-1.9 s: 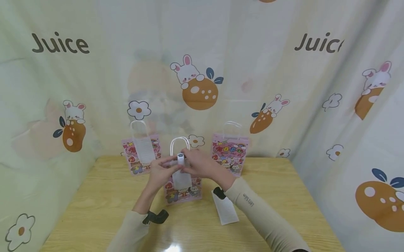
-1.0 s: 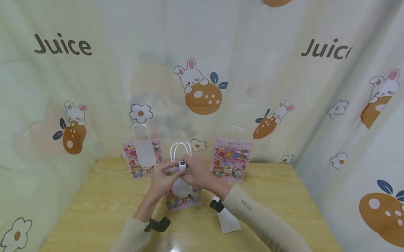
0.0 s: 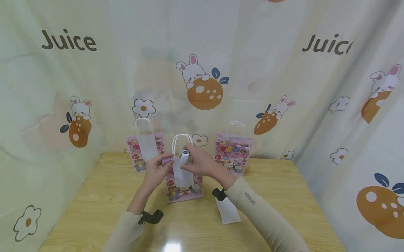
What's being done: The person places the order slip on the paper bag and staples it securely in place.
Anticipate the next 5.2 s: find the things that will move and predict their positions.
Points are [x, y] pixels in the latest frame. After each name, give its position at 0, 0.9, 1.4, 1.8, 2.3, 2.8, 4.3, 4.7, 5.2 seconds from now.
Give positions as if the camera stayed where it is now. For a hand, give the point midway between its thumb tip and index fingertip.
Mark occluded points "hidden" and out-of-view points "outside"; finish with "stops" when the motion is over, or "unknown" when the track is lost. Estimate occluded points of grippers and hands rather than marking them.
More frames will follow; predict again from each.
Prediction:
pink cartoon paper bag: [184, 181] [182, 177] [182, 170] [186, 164] [187, 155] stops
small white stapler: [184, 157] [208, 158] [225, 169] [240, 180] [253, 186] [264, 189] [270, 196] stops
white order slip: [183, 173] [182, 171] [182, 163] [186, 157] [187, 149] stops
left hand: [181, 159] [180, 157] [181, 150] [186, 143] [187, 137] [188, 135] [173, 196] [177, 200] [202, 198]
right hand: [189, 160] [208, 160] [226, 169] [241, 178] [255, 183] [267, 186] [272, 192] [271, 189] [259, 185]

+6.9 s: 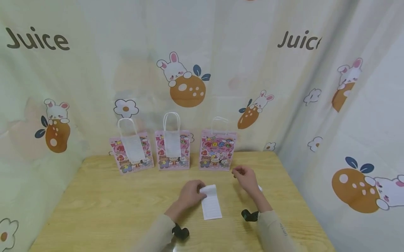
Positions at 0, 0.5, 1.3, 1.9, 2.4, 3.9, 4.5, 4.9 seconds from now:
pink cartoon paper bag: [217, 150] [217, 150] [216, 152] [213, 156] [210, 169] [192, 181] stops
white order slip: [211, 202] [208, 201] [208, 195] [203, 170] [204, 166] [193, 176] stops
left hand: [212, 189] [210, 187] [208, 180] [203, 158] [206, 153] [194, 161] stops
right hand: [239, 169] [241, 145] [239, 140] [237, 145] [235, 155] [206, 162] stops

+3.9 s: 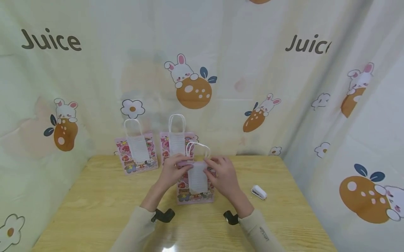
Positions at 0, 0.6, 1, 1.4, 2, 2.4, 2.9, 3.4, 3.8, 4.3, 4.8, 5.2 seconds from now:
small white stapler: [259, 192] [259, 192] [259, 192] [259, 192] [259, 192] [259, 187] [235, 171] [208, 163] [200, 163] [198, 166] stops
left hand: [199, 162] [200, 162] [200, 163] [199, 163] [195, 165] [196, 164] [196, 165] [196, 165] [196, 165] [196, 166] [202, 166] [206, 168]
right hand: [210, 164] [210, 163] [211, 164] [256, 170] [266, 190] [263, 185] [238, 170] [213, 162] [204, 162] [201, 166] stops

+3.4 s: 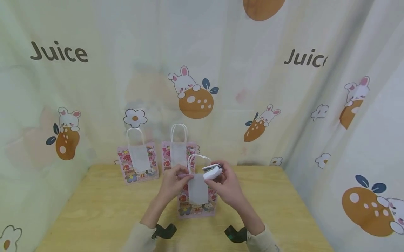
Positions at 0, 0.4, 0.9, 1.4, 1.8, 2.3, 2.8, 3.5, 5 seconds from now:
small white stapler: [212, 172] [203, 172] [200, 174] [201, 174] [201, 175] [201, 176] [201, 179] [202, 178] [198, 178]
left hand: [198, 174] [197, 174] [197, 174] [204, 174] [207, 177] [208, 178] [208, 178] [209, 181] [206, 179]
right hand: [214, 171] [206, 171] [203, 174] [203, 174] [205, 175] [208, 179] [205, 186] [208, 185] [217, 177]

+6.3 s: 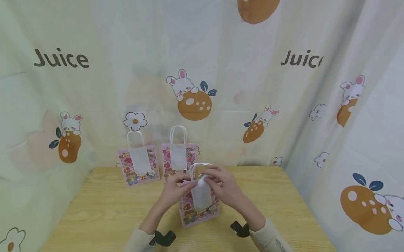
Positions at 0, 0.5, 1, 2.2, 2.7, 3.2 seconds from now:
pink cartoon paper bag: [200, 202] [201, 196] [211, 184] [216, 168] stops
small white stapler: [204, 180] [216, 187] [234, 195] [261, 193] [261, 188] [265, 187]
white order slip: [202, 195] [202, 189] [212, 177] [215, 162] stops
left hand: [202, 180] [204, 175] [214, 163] [212, 144] [195, 168] [163, 201]
right hand: [209, 175] [224, 187] [241, 193] [266, 190] [266, 186] [270, 185]

